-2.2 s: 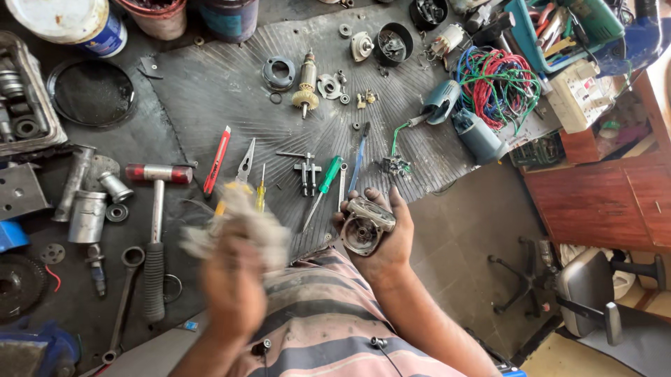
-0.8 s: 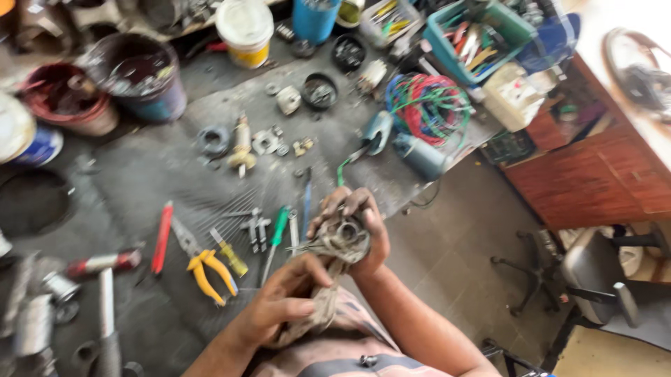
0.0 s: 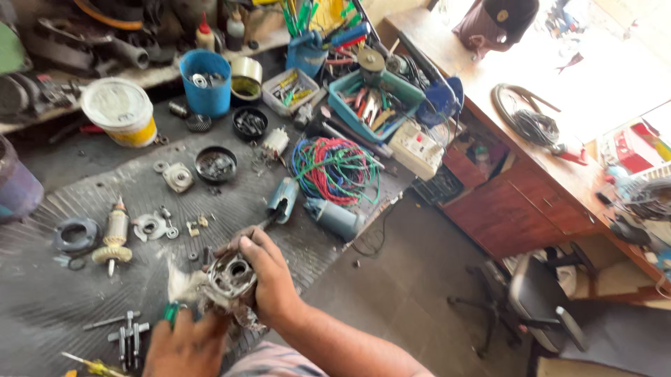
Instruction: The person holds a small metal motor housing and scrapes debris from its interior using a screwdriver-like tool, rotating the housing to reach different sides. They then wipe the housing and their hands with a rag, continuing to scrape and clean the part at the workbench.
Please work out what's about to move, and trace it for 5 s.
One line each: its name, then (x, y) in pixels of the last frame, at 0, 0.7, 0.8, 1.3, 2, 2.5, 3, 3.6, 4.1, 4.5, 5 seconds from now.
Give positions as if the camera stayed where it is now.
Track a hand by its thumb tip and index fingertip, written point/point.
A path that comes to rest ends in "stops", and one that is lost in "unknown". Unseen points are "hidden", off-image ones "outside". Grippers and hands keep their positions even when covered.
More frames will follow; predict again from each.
metal gear housing: (232, 278) (256, 282) (260, 267) (271, 279) (273, 284) (274, 284) (258, 310) (240, 312) (237, 331) (264, 323) (244, 332)
dirty white rag: (204, 293) (237, 301) (227, 304) (189, 325) (217, 334) (201, 330) (220, 320) (212, 303) (204, 336) (159, 342) (184, 348)
left hand: (224, 333)/(233, 299) (216, 341)/(231, 306) (218, 362)/(218, 322) (188, 341)/(175, 311) (218, 346)/(223, 320) (151, 355)/(185, 306) outside/(236, 351) (251, 322)/(255, 326) (220, 363)/(224, 354) (147, 368)/(152, 348) (179, 369)/(188, 340)
right hand: (248, 242)/(237, 245) (273, 251)/(250, 256) (280, 243)/(257, 246) (302, 231)/(263, 245) (300, 234)/(256, 250) (319, 245)/(268, 246) (284, 314)/(243, 276) (234, 327)/(230, 293) (226, 305)/(215, 304) (273, 265)/(243, 290) (263, 281)/(239, 300)

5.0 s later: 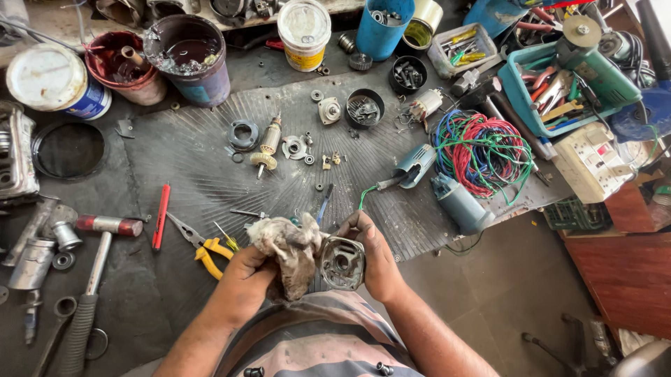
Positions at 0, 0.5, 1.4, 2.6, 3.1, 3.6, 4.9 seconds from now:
metal gear housing: (342, 263) (333, 254) (298, 260) (299, 310) (289, 329) (280, 326) (270, 298)
dirty white rag: (287, 251) (294, 247) (284, 249) (229, 295) (243, 310) (245, 331) (164, 237)
left hand: (279, 266)/(292, 247) (280, 261)/(299, 246) (284, 278)/(289, 271) (217, 294)/(216, 278) (234, 344)/(248, 341) (244, 316)/(252, 318) (233, 270)/(246, 260)
right hand: (374, 228)/(343, 234) (342, 240)/(341, 231) (286, 244)/(306, 252) (331, 282)/(301, 280) (305, 292)/(278, 303) (299, 339)/(304, 294) (292, 299)/(292, 268)

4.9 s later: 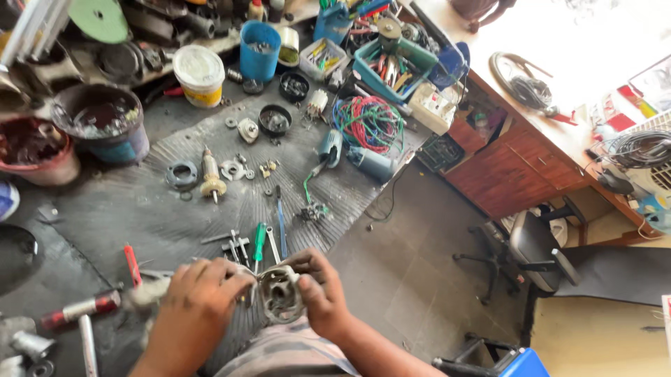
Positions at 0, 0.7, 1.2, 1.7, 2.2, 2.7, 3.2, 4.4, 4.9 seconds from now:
metal gear housing: (282, 293) (280, 278) (279, 304) (286, 283) (281, 290) (297, 296) (298, 278) (314, 238) (310, 235)
dirty white rag: (157, 293) (246, 287) (257, 325) (226, 283) (230, 275) (273, 327) (253, 262) (247, 259) (254, 262)
left hand: (237, 291)/(245, 275) (259, 300)/(255, 285) (269, 306)/(264, 312) (267, 310)/(260, 297) (276, 312)/(275, 299) (295, 307)/(300, 307) (284, 299)/(286, 289) (245, 275)/(235, 254) (249, 269)/(238, 260)
right hand: (303, 279)/(286, 265) (297, 255)/(282, 256) (276, 321)/(268, 286) (288, 251)/(279, 268) (283, 272)/(282, 275) (304, 316)/(298, 275) (289, 250)/(285, 266) (340, 210)/(302, 211) (337, 203)/(281, 206)

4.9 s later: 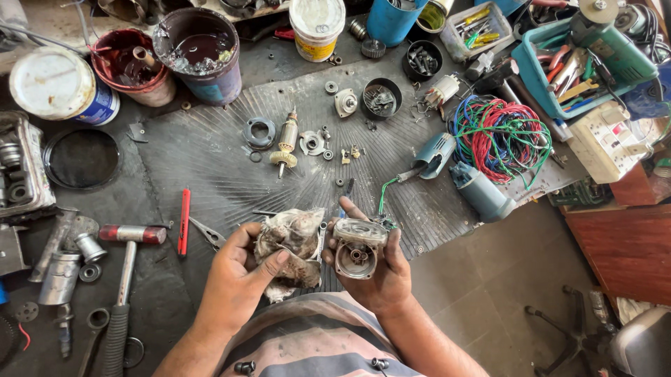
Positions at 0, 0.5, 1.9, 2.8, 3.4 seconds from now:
metal gear housing: (358, 248) (352, 251) (359, 248) (352, 258) (370, 255)
dirty white rag: (291, 247) (286, 241) (312, 243) (287, 275) (273, 267)
left hand: (283, 254)/(278, 237) (275, 256)/(281, 249) (323, 298)/(338, 274) (291, 295)/(288, 241) (259, 296)/(264, 242)
right hand: (402, 229)/(342, 200) (401, 238)/(337, 205) (396, 239)/(343, 206) (397, 261)/(340, 205) (420, 252)/(355, 204)

